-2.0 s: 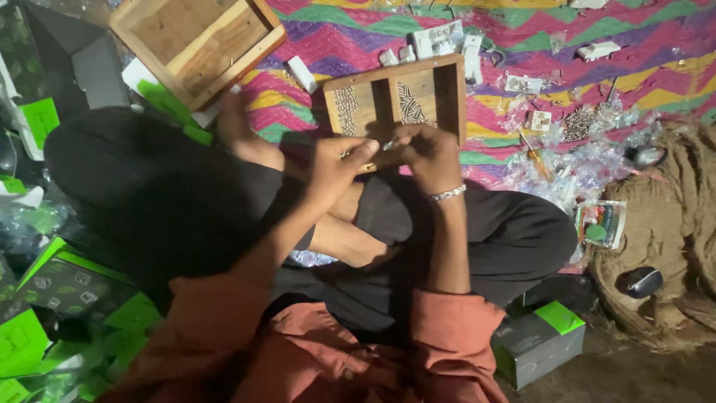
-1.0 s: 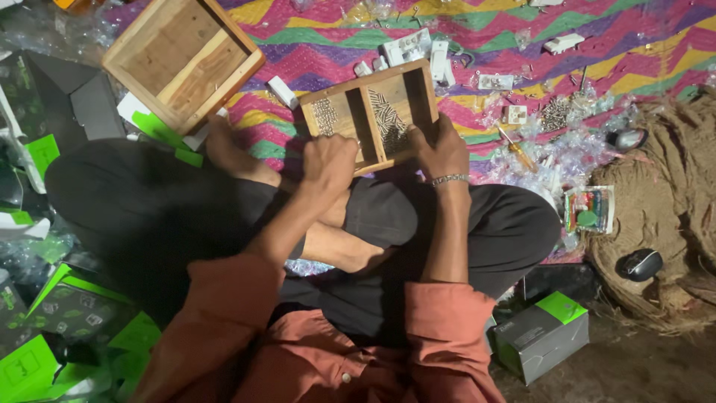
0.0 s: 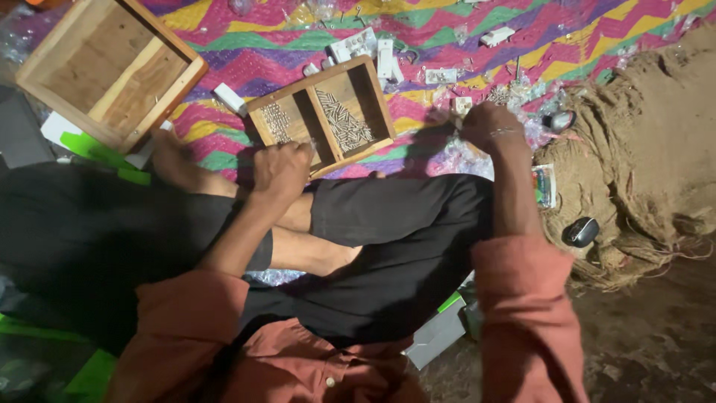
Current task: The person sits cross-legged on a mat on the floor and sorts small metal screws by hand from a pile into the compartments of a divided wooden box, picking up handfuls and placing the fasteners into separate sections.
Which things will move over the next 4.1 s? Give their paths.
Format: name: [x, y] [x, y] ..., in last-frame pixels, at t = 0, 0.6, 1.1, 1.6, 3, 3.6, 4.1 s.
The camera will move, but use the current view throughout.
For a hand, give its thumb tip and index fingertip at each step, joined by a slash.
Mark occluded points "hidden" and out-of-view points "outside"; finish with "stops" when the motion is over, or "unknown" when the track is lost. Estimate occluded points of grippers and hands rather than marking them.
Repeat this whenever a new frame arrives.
yellow-handled screwdriver: hidden [481, 122] [320, 155] hidden hidden hidden hidden
left hand: [306, 151]/[302, 154] [298, 155]/[299, 156] [299, 155]/[298, 157] [296, 149]/[296, 153] [293, 148]/[294, 153] [288, 140]/[290, 143] [286, 137]/[289, 140]
right hand: [460, 133]/[467, 125] [490, 97]/[492, 90] [336, 162]/[330, 154] [316, 160]/[314, 152] [311, 167]/[306, 162] stops

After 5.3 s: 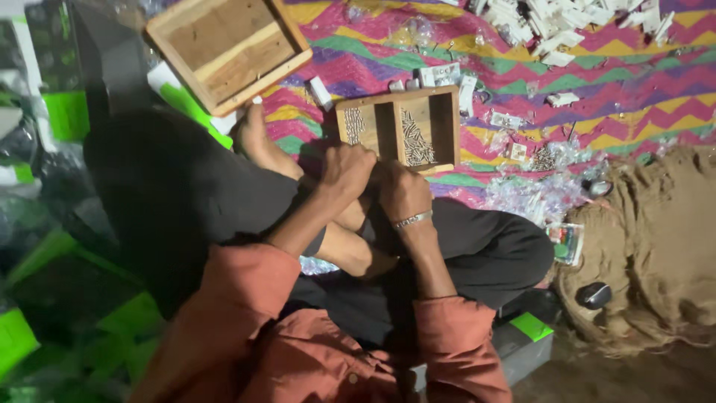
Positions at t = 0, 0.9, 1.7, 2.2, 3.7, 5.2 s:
left hand: [364, 159]/[364, 162] [366, 132]/[349, 144] [346, 113]/[343, 129] [346, 124]/[364, 125] [377, 164]/[375, 177] [351, 99]/[347, 109]
right hand: [389, 176]/[389, 171] [460, 141]/[464, 152] [457, 140]/[464, 129] [471, 144]/[485, 130] [383, 163]/[384, 163] [362, 136]/[363, 123]

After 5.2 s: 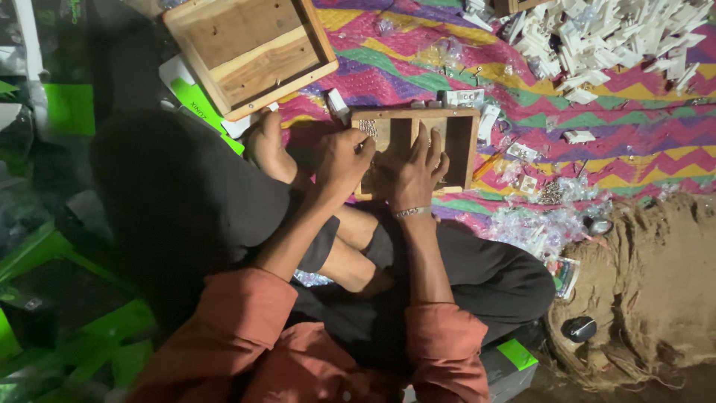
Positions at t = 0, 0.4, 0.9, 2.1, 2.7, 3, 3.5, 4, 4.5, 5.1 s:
left hand: [373, 137]/[367, 147] [373, 142]/[368, 146] [441, 146]/[415, 154] [362, 129]/[355, 135] [366, 136]/[359, 144] [366, 135]/[357, 144] [364, 133]/[358, 141] [378, 140]/[371, 143] [369, 166]/[366, 168] [374, 166]/[371, 169]
right hand: [377, 171]/[380, 158] [384, 174]/[386, 166] [483, 159]/[484, 161] [375, 149]/[376, 137] [380, 155]/[378, 139] [380, 157]/[378, 132] [379, 154]/[377, 134] [383, 152]/[387, 139] [441, 156]/[447, 147] [431, 152]/[436, 145]

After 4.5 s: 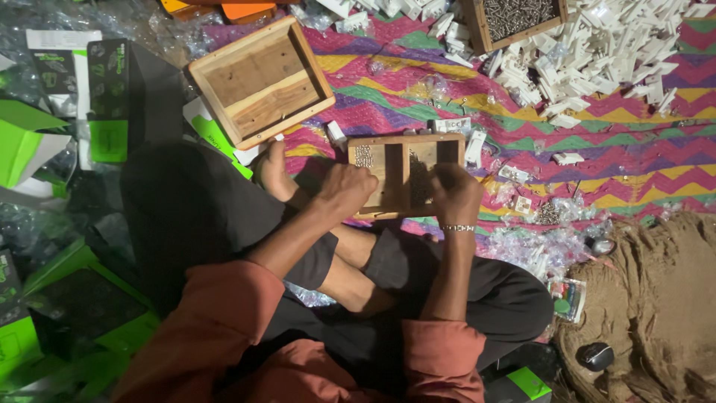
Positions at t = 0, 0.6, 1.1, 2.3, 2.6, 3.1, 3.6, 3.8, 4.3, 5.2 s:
left hand: [366, 186]/[363, 188] [371, 186]/[369, 190] [369, 171]/[365, 176] [381, 164]/[379, 164] [376, 163]/[374, 161] [367, 156]/[363, 160] [367, 150]/[364, 152] [367, 150]/[363, 154] [362, 151]/[359, 157] [369, 137]/[378, 140]
right hand: [430, 173]/[435, 165] [419, 168]/[425, 163] [379, 189]/[377, 176] [386, 171]/[387, 163] [384, 180]/[382, 166] [369, 178]/[369, 160] [375, 170]/[376, 151] [380, 164]/[381, 152] [372, 167]/[373, 159] [370, 178]/[373, 158]

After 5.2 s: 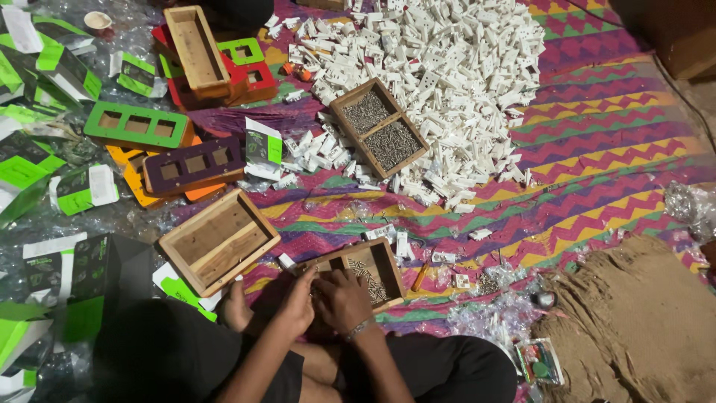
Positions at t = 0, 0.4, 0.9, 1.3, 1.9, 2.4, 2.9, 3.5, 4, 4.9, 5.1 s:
left hand: [314, 263]/[324, 263] [321, 267]/[328, 265] [326, 277]/[327, 284] [318, 275]/[315, 280] [318, 274]/[314, 279] [317, 275]/[314, 279] [315, 275]/[312, 280] [312, 281]/[307, 284] [323, 280]/[324, 290] [320, 274]/[327, 273] [322, 274]/[329, 273]
right hand: [319, 296]/[318, 279] [323, 291]/[324, 280] [334, 284]/[336, 277] [324, 286]/[326, 281] [326, 290]/[325, 274] [327, 284]/[326, 277] [327, 288]/[323, 278] [326, 291]/[319, 278] [326, 291]/[329, 289] [323, 294]/[325, 280] [322, 296]/[328, 281]

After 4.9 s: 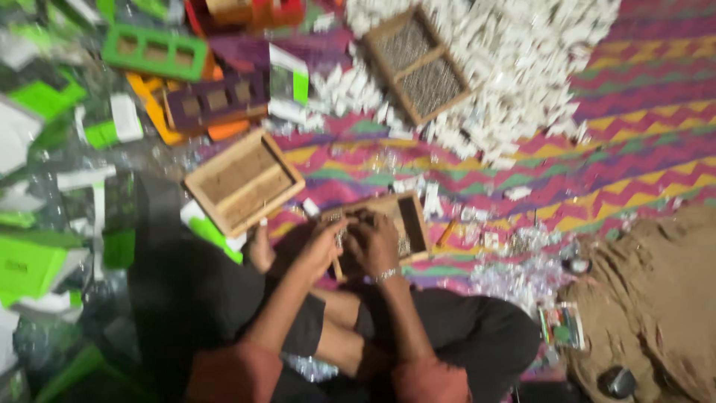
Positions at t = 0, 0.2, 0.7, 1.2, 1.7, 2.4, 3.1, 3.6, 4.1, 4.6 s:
left hand: [346, 218]/[353, 218] [348, 218]/[355, 218] [350, 224]/[354, 227] [352, 226]/[356, 232] [348, 221]/[354, 228] [333, 212]/[336, 218] [343, 215]/[342, 230] [324, 204]/[323, 222] [324, 202]/[324, 218] [344, 213]/[340, 230]
right hand: [348, 238]/[351, 224] [347, 239]/[354, 226] [352, 236]/[359, 230] [361, 228]/[363, 224] [355, 229]/[355, 224] [370, 221]/[376, 219] [343, 233]/[349, 223] [339, 240]/[336, 235] [345, 243]/[346, 235] [344, 227]/[347, 217]

